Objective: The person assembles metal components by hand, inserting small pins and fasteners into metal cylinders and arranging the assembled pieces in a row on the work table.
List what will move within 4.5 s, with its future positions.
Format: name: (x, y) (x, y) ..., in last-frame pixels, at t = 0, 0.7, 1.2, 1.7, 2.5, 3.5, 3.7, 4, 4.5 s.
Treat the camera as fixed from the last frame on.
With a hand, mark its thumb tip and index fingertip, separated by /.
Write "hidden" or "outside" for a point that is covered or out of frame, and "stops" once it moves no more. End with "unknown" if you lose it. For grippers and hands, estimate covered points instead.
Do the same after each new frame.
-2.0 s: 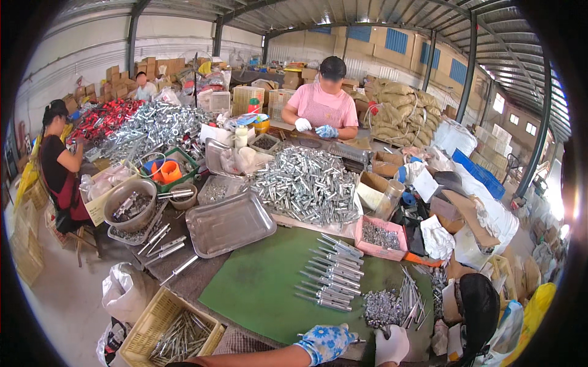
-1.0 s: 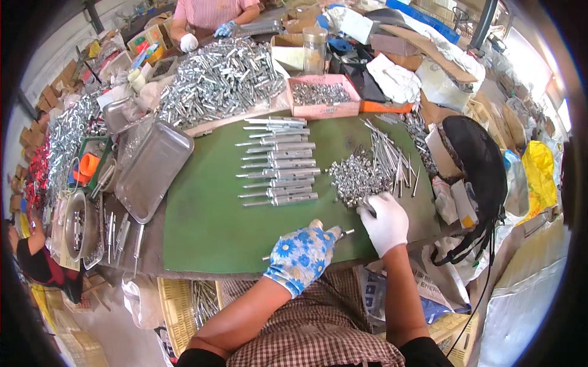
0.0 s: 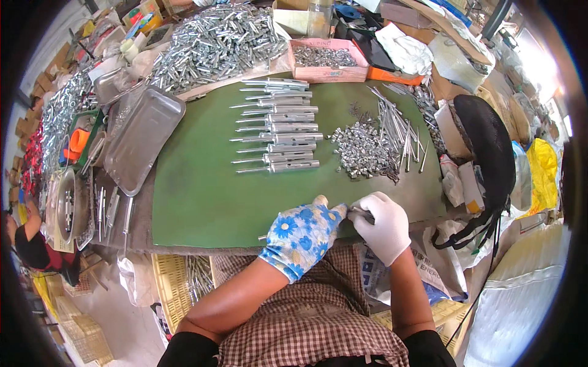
metal cylinder with rod: (310, 223) (308, 221) (319, 221) (227, 240) hidden hidden hidden hidden hidden
metal cylinder with rod: (289, 166) (289, 166) (289, 166) (289, 166) (294, 192) (320, 215) (322, 215) (321, 213) (313, 219)
small metal hand tool: (363, 215) (387, 184) (385, 198) (386, 204) (360, 201) (368, 206) (368, 205) (376, 205) (383, 177)
left hand: (330, 224)/(337, 211) (325, 223)/(335, 209) (341, 219)/(339, 206) (248, 238)/(248, 213) (298, 202)/(302, 189) (324, 225)/(339, 194) (326, 224)/(341, 194) (326, 219)/(338, 200) (328, 223)/(333, 208)
right hand: (354, 215)/(358, 212) (402, 169)/(383, 190) (400, 178)/(378, 205) (395, 181)/(377, 173) (355, 200)/(344, 194) (355, 207)/(352, 218) (355, 211)/(354, 217) (358, 211)/(359, 204) (379, 179)/(382, 173)

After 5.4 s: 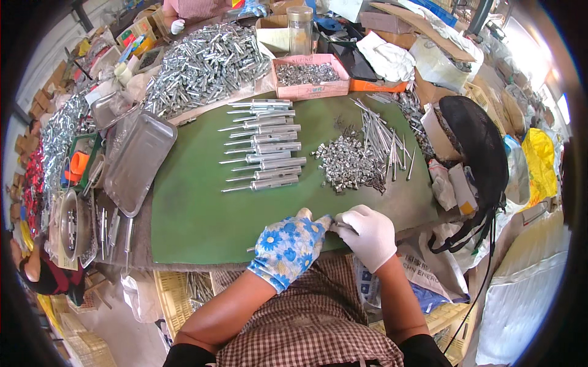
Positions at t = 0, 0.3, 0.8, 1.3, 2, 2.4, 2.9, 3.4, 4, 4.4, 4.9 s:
metal cylinder with rod: (271, 183) (271, 183) (271, 183) (271, 183) (271, 183) (271, 183) (271, 183) (271, 183) (273, 200) (278, 207) (258, 210)
metal cylinder with rod: (266, 157) (266, 157) (266, 157) (266, 157) (266, 157) (266, 157) (266, 157) (266, 157) (266, 157) (265, 157) (268, 173)
small metal hand tool: (345, 225) (365, 189) (367, 207) (356, 224) (347, 231) (364, 202) (360, 221) (372, 214) (376, 205) (367, 207) (356, 210)
left hand: (317, 234)/(322, 221) (318, 238)/(323, 223) (321, 238)/(325, 226) (320, 239)/(325, 226) (316, 245)/(328, 228) (314, 242)/(325, 228) (323, 243)/(326, 234) (217, 287)/(206, 271) (279, 200)/(276, 187) (287, 215)/(284, 201) (272, 217)/(269, 203)
right hand: (337, 227)/(342, 223) (358, 193)/(362, 190) (367, 210)/(365, 206) (349, 227)/(348, 217) (345, 233)/(342, 225) (368, 192)/(350, 207) (373, 205)/(353, 229) (382, 195)/(368, 190) (365, 202)/(353, 198) (284, 148)/(281, 145) (326, 189)/(317, 181)

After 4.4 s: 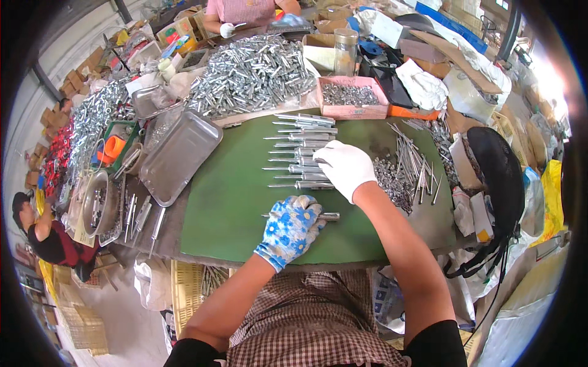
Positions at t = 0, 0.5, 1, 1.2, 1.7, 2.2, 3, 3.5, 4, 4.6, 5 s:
metal cylinder with rod: (311, 217) (293, 217) (328, 236) (328, 240) (324, 244) (324, 248) (328, 248) (326, 248) (327, 247) (324, 249) (250, 282)
metal cylinder with rod: (304, 169) (305, 183) stops
small metal hand tool: (393, 225) (383, 226) (373, 228) (377, 230) (372, 194) (370, 243) (391, 213) (369, 244) (392, 217) (384, 235) (403, 233)
left hand: (319, 225)/(318, 211) (305, 225)/(304, 212) (331, 246)/(339, 225) (333, 246)/(344, 227) (339, 246)/(345, 235) (343, 249)/(348, 236) (347, 249)/(351, 236) (344, 251)/(350, 238) (339, 250)/(352, 236) (344, 250)/(346, 240) (270, 281)/(265, 266)
right hand: (323, 162)/(320, 159) (359, 204)/(351, 195) (364, 228)/(358, 229) (364, 232)/(362, 238) (373, 199)/(376, 194) (363, 243)/(365, 238) (387, 214)/(391, 211) (368, 244)/(369, 239) (385, 221)/(381, 218) (398, 217)/(374, 240) (413, 216)/(398, 213)

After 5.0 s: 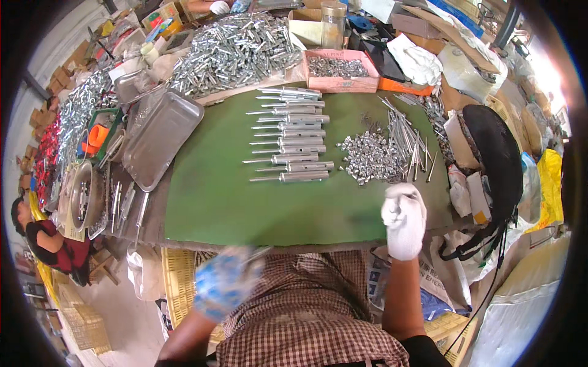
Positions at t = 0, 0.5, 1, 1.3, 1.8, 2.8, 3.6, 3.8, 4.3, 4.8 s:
metal cylinder with rod: (300, 176) (296, 178) (290, 207) (315, 219) (321, 217) (315, 227) stops
small metal hand tool: (397, 211) (397, 199) (360, 217) (359, 210) (372, 211) hidden (379, 185) (378, 199) (362, 218) (373, 214)
left hand: (256, 264)/(251, 249) (305, 188)/(305, 171) (299, 218)/(300, 198) (318, 230)/(325, 207) (322, 224)/(335, 206) (335, 226)/(338, 214) (335, 229)/(338, 216) (337, 230)/(339, 218) (334, 227)/(339, 215) (331, 231)/(342, 218)
right hand: (407, 192)/(391, 190) (390, 197)/(378, 193) (353, 217)/(347, 204) (350, 214)/(343, 212) (356, 216)/(356, 211) (366, 204)/(364, 198) (378, 190)/(381, 184) (383, 201)/(385, 195) (360, 220)/(361, 215) (356, 227)/(366, 206)

